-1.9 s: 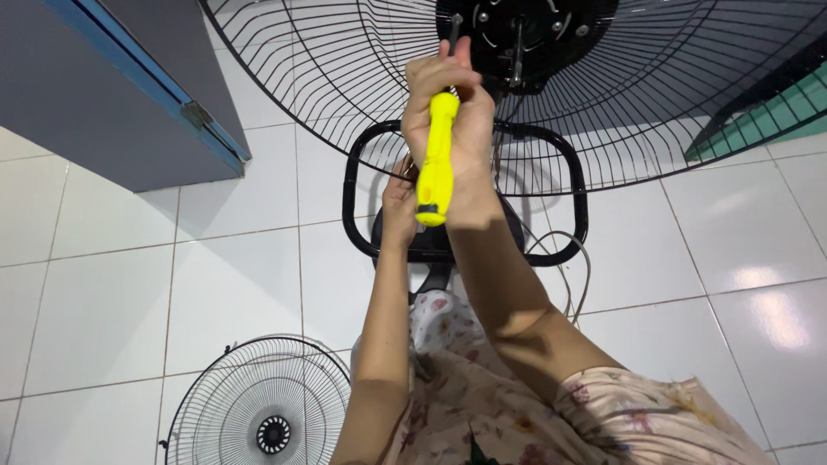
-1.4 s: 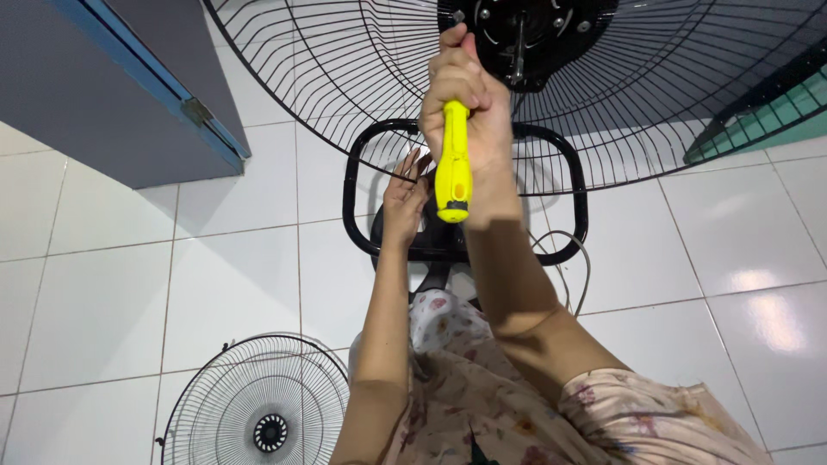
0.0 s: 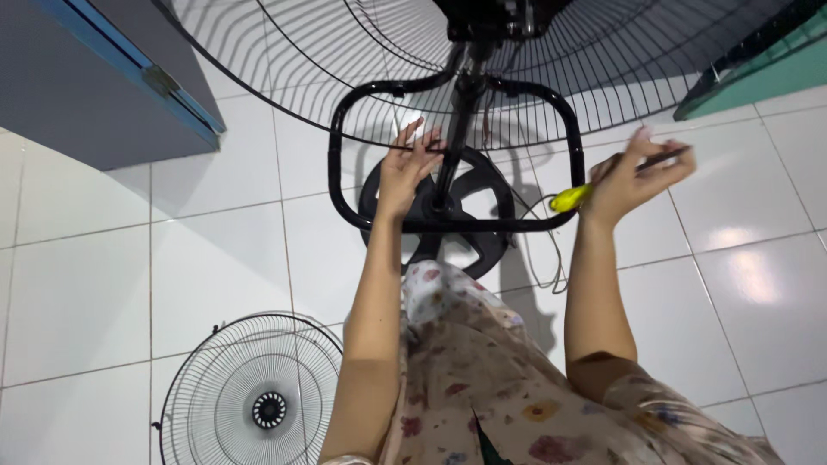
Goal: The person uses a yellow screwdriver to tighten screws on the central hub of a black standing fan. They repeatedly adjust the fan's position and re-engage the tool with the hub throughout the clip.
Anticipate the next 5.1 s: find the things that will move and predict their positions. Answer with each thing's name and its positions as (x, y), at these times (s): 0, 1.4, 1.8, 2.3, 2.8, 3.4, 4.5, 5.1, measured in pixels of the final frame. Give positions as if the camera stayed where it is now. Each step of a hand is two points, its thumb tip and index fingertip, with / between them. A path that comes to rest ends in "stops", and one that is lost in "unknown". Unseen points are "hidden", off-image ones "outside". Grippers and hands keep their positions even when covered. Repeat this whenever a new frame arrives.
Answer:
yellow-handled screwdriver: (607, 183) (562, 168) (563, 165) (563, 172) (559, 175) (552, 194) (494, 149) (568, 124)
left hand: (419, 144)/(420, 122) (401, 137)/(422, 145) (403, 141)/(421, 130) (405, 143)/(417, 126) (407, 142)/(417, 124) (460, 175)/(469, 152) (492, 192)/(501, 172) (442, 135)/(450, 127)
right hand: (647, 128)/(673, 137) (608, 123)/(581, 120) (610, 122)/(583, 120) (610, 126)/(582, 124) (606, 132)/(576, 123) (592, 173)/(594, 168) (494, 173)/(490, 161) (530, 192)/(573, 119)

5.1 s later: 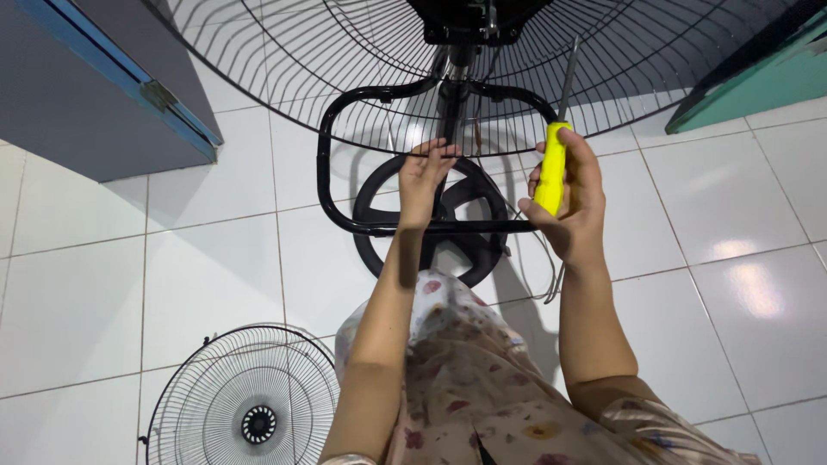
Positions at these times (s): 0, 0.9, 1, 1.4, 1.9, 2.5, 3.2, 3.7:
yellow-handled screwdriver: (557, 139) (571, 109) (565, 77) (555, 46) (564, 39) (561, 36) (608, 1) outside
left hand: (434, 148)/(442, 141) (432, 147)/(439, 139) (433, 148)/(440, 139) (439, 148)/(445, 138) (441, 147)/(447, 137) (444, 144)/(449, 134) (445, 138)/(449, 129) (448, 137)/(452, 127)
right hand: (521, 205)/(562, 134) (556, 143)/(589, 96) (555, 118)/(583, 60) (550, 87)/(565, 22) (559, 82)/(575, 18) (555, 72)/(574, 21) (593, 22)/outside outside

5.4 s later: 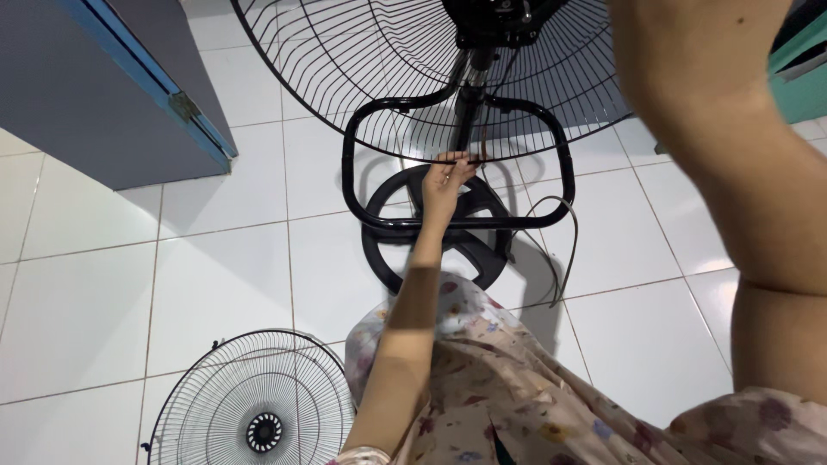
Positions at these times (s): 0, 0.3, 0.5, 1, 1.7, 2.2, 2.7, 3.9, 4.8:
yellow-handled screwdriver: hidden hidden hidden outside (545, 58) (582, 53) (594, 35) outside (587, 93)
black standing fan: (472, 93) (471, 93) (471, 90) (470, 90) outside outside outside outside outside
left hand: (462, 161)/(464, 153) (461, 160)/(464, 154) (462, 158)/(465, 152) (457, 157)/(460, 152) (474, 134)/(477, 122) outside outside outside outside

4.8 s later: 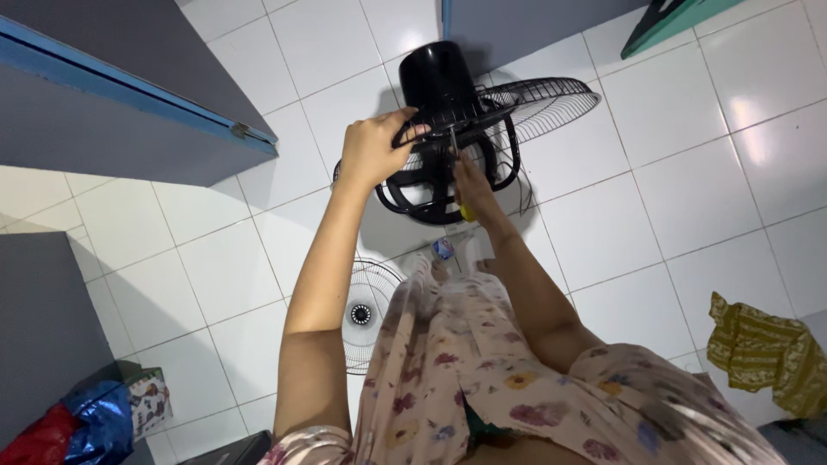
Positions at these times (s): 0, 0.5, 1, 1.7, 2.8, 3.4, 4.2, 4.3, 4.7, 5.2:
yellow-handled screwdriver: (463, 191) (476, 172) (461, 190) (460, 178) (471, 176) (483, 185) (508, 210) (511, 211) (499, 194) (480, 214)
black standing fan: (442, 132) (441, 139) (444, 141) (440, 145) (437, 154) (436, 152) (435, 119) (428, 119) (428, 119) (425, 136)
left hand: (425, 128)/(413, 112) (422, 126)/(409, 113) (416, 125)/(410, 110) (402, 119)/(409, 113) (399, 126)/(406, 116) (409, 115)/(399, 113) (367, 95)/(370, 83) (361, 83)/(351, 71) (414, 179)/(395, 173) (419, 187)/(407, 166)
right hand: (453, 171)/(454, 153) (466, 170)/(467, 156) (454, 195)/(472, 162) (456, 185)/(461, 166) (467, 183)/(469, 165) (475, 190)/(479, 173) (501, 214)/(506, 197) (503, 214)/(506, 197) (494, 199)/(495, 184) (473, 215)/(476, 198)

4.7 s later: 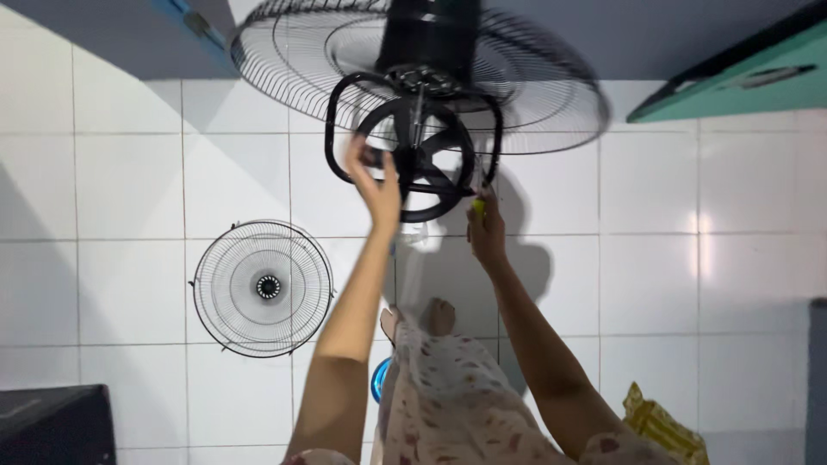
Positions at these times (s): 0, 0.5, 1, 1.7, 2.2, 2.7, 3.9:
yellow-handled screwdriver: (478, 203) (451, 219) (448, 218) (450, 182) (447, 176) (443, 178) (417, 117)
black standing fan: (420, 93) (412, 111) (409, 90) (400, 49) (398, 40) (395, 38) (392, 35)
left hand: (387, 159)/(367, 144) (392, 172)/(385, 145) (386, 167)/(374, 138) (386, 149)/(377, 111) (388, 138)/(378, 102) (392, 145)/(378, 99) (389, 142)/(370, 88)
right hand: (471, 207)/(476, 190) (443, 219)/(451, 200) (440, 218)/(452, 198) (440, 181)/(452, 165) (436, 174)/(443, 163) (435, 174)/(439, 163) (403, 111)/(416, 81)

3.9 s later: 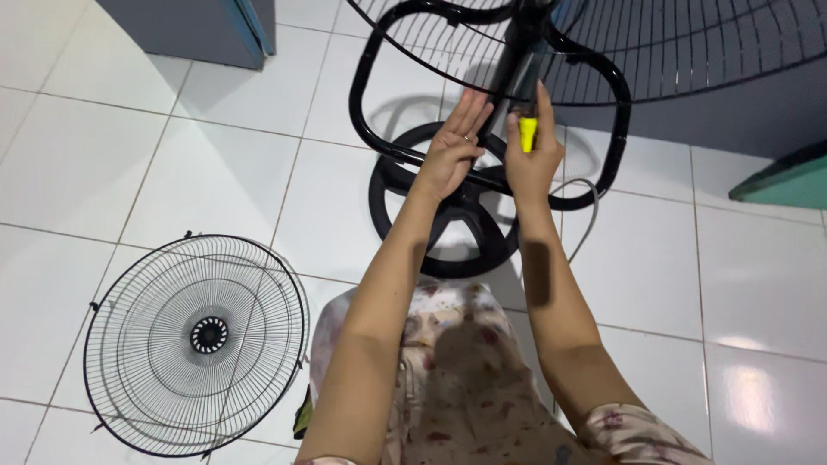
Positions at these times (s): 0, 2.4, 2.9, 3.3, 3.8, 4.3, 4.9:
yellow-handled screwdriver: (529, 125) hidden (587, 227) (573, 218) (563, 200) (560, 263) (487, 356)
black standing fan: (525, 28) hidden (543, 202) (530, 200) (519, 192) (543, 193) (543, 193)
left hand: (477, 154)/(472, 91) (342, 335)/(346, 325) (378, 357)/(383, 346) (400, 379)/(399, 376) (422, 422)/(421, 415) (434, 435)/(433, 423) (449, 435)/(444, 427)

